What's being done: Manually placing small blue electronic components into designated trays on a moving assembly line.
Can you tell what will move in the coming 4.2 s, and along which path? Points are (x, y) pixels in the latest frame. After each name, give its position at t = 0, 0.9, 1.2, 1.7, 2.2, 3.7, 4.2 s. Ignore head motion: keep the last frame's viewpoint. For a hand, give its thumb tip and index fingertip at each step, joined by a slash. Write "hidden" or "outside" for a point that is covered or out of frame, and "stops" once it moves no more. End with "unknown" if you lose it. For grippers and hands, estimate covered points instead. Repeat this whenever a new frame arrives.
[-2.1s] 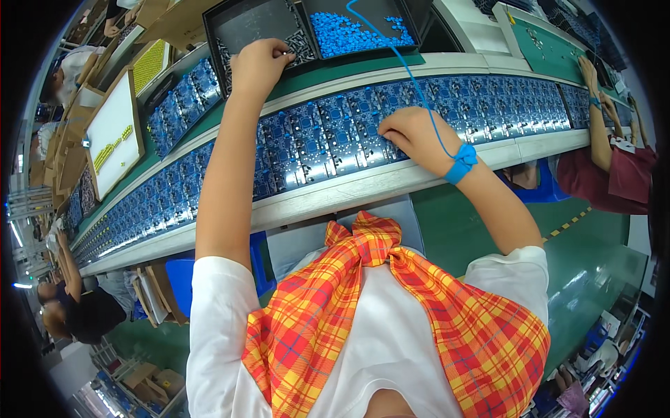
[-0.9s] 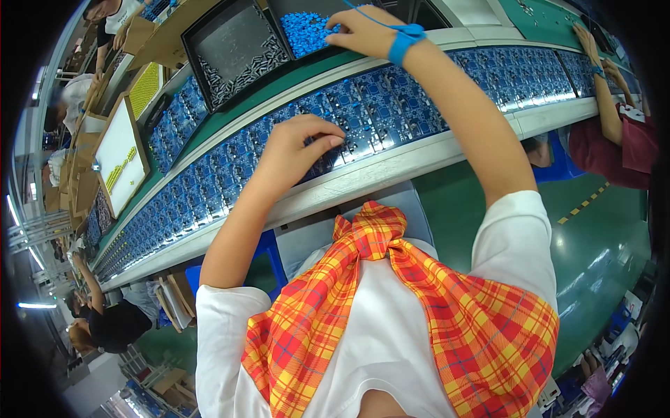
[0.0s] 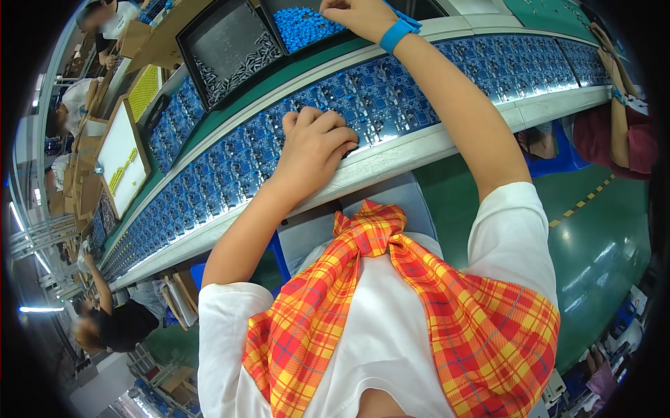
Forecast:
small black capacitor: hidden hidden (256, 50) (298, 122) (325, 155) hidden hidden
small blue component: (322, 13) (336, 132) (337, 128) hidden hidden hidden hidden
left hand: (346, 145)/(350, 143) (260, 60)/(256, 57) (257, 53)/(254, 56) (291, 127)/(293, 122) (312, 155)/(319, 150) (316, 170)/(326, 163) (316, 158)/(323, 151)
right hand: (323, 11)/(322, 11) (345, 127)/(339, 125) (347, 127)/(344, 125) (342, 136)/(342, 132) (309, 29)/(318, 24) (315, 13)/(318, 12) (315, 12)/(318, 11)

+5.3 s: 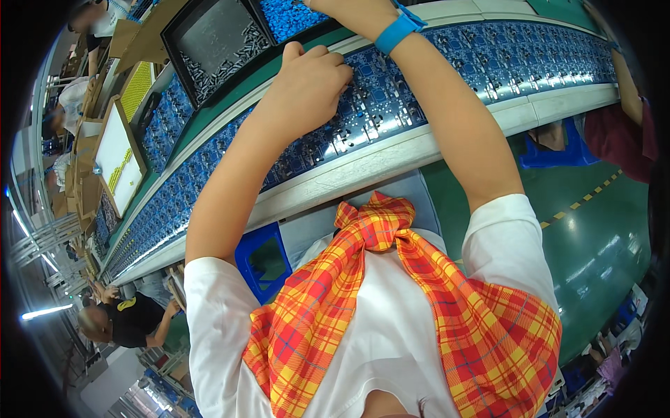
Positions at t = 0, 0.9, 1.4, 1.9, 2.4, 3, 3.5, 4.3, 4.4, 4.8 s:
small black capacitor: hidden (253, 41) (343, 69) (354, 72) (357, 77) hidden hidden hidden hidden hidden
small black capacitor: hidden hidden hidden hidden hidden hidden hidden (346, 85) (348, 88) (361, 98)
small blue component: (306, 3) (369, 49) (367, 52) hidden hidden hidden hidden hidden hidden hidden
small blue component: hidden hidden hidden hidden (308, 3) outside (377, 74) hidden hidden hidden
left hand: (341, 84)/(343, 82) (250, 46)/(245, 46) (333, 72)/(338, 62) (348, 73)/(353, 64) (351, 76)/(356, 73) (350, 75)/(359, 70) (246, 57)/(244, 53) (336, 86)/(340, 79) (341, 90)/(346, 83) (354, 99)/(359, 91)
right hand: outside/(308, 0) (376, 44)/(375, 44) (373, 46)/(371, 45) (319, 11)/(324, 6) (307, 4)/(308, 0) outside (384, 71)/(383, 67) (378, 68)/(377, 63) (361, 39)/(360, 33) (298, 17)/(304, 12)

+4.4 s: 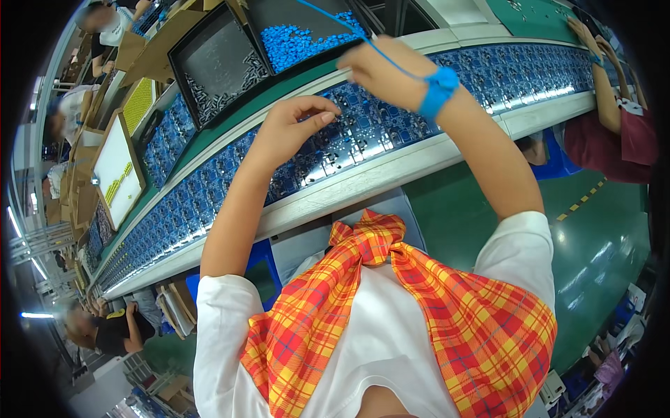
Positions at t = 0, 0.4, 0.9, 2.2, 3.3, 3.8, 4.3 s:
small black capacitor: (337, 116) (349, 125) (354, 128) hidden hidden hidden hidden
small black capacitor: hidden hidden hidden hidden (327, 117) (361, 139) (368, 153)
small blue component: hidden hidden (298, 33) (362, 80) (372, 125) hidden hidden
left hand: (331, 117)/(336, 111) (343, 125)/(347, 118) (345, 127)/(355, 124) (293, 77)/(299, 62) (316, 118)/(321, 109) (352, 139)/(359, 131) (357, 151)/(367, 150)
right hand: (349, 71)/(349, 65) (294, 48)/(299, 43) (298, 33)/(300, 33) (368, 85)/(362, 78) (378, 122)/(375, 114) (300, 49)/(305, 40) (295, 38)/(296, 35)

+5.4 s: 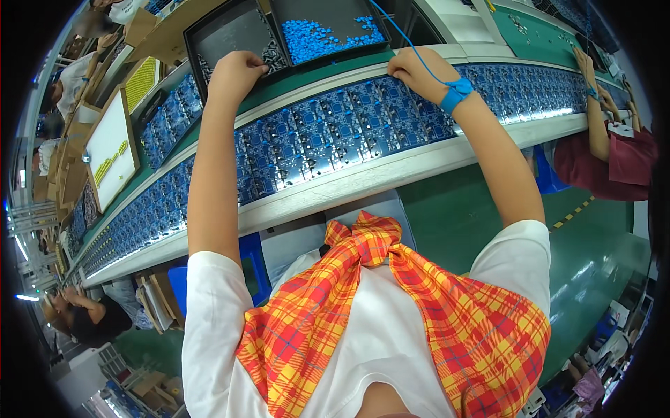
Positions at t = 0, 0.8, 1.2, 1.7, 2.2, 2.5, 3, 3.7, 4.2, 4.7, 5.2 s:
small black capacitor: (266, 67) (315, 72) (331, 81) (384, 93) hidden hidden hidden hidden hidden hidden hidden
small black capacitor: hidden hidden hidden hidden hidden hidden hidden (268, 62) (323, 59) (381, 100) (396, 114)
small blue component: (390, 73) hidden hidden (374, 55) (379, 54) (383, 53) (383, 49) (402, 95) (401, 93) hidden hidden
left hand: (262, 68)/(258, 65) (307, 70)/(310, 65) (324, 81)/(327, 76) (379, 92)/(381, 90) (379, 93)/(384, 93) (378, 93)/(384, 93) (384, 92)/(387, 93) (265, 63)/(262, 58) (314, 60)/(313, 55) (374, 106)/(379, 98) (389, 114)/(394, 112)
right hand: (395, 71)/(393, 68) (339, 75)/(337, 70) (361, 63)/(359, 60) (380, 55)/(377, 50) unknown

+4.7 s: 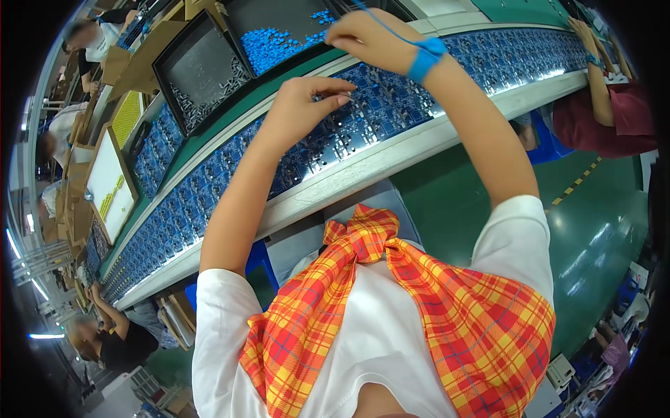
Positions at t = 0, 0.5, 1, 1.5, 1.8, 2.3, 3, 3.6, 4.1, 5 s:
small black capacitor: (352, 94) (371, 105) hidden hidden hidden hidden hidden hidden hidden hidden
small black capacitor: hidden hidden hidden hidden (231, 79) (331, 91) (381, 128) (392, 132) hidden hidden
small blue component: hidden hidden (299, 28) (386, 101) (386, 104) (385, 105) hidden hidden hidden hidden
small blue component: hidden hidden hidden hidden hidden hidden hidden (294, 29) (300, 25) (316, 16)
left hand: (345, 101)/(349, 92) (363, 106)/(368, 103) (346, 100)/(354, 94) (228, 87)/(222, 84) (227, 79)/(224, 78) (320, 88)/(321, 80) (371, 127)/(379, 122) (377, 134)/(389, 129) (387, 148)/(390, 146) (395, 122)/(393, 120)
right hand: (335, 43)/(333, 38) (286, 44)/(289, 41) (304, 27)/(303, 24) (393, 101)/(389, 96) (396, 103)/(392, 100) (396, 105)/(391, 101) (292, 44)/(291, 34) (283, 32)/(284, 32) (312, 25)/(307, 23) (320, 37)/(314, 34)

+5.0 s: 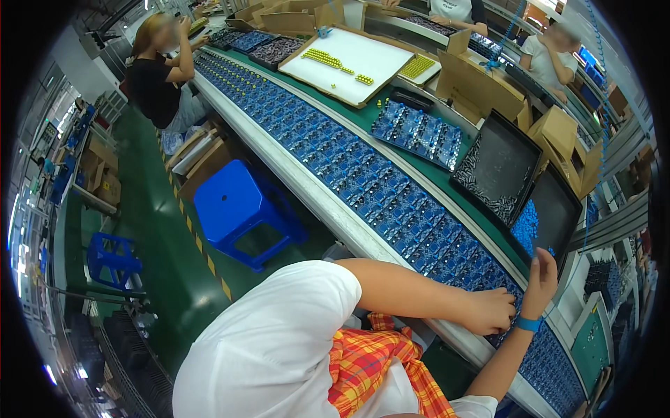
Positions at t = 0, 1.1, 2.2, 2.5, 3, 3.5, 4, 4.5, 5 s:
left hand: (494, 334)/(494, 331) (485, 330)/(485, 329) (481, 350)/(484, 338) (486, 346)/(487, 336) (489, 343)/(488, 334) (489, 343)/(490, 334) (492, 339)/(492, 335) stops
right hand: (537, 260)/(538, 254) (544, 260)/(546, 254) (575, 290)/(579, 284) (573, 280)/(576, 274) (572, 278)/(573, 271) (569, 276)/(570, 270) (568, 275)/(569, 269) stops

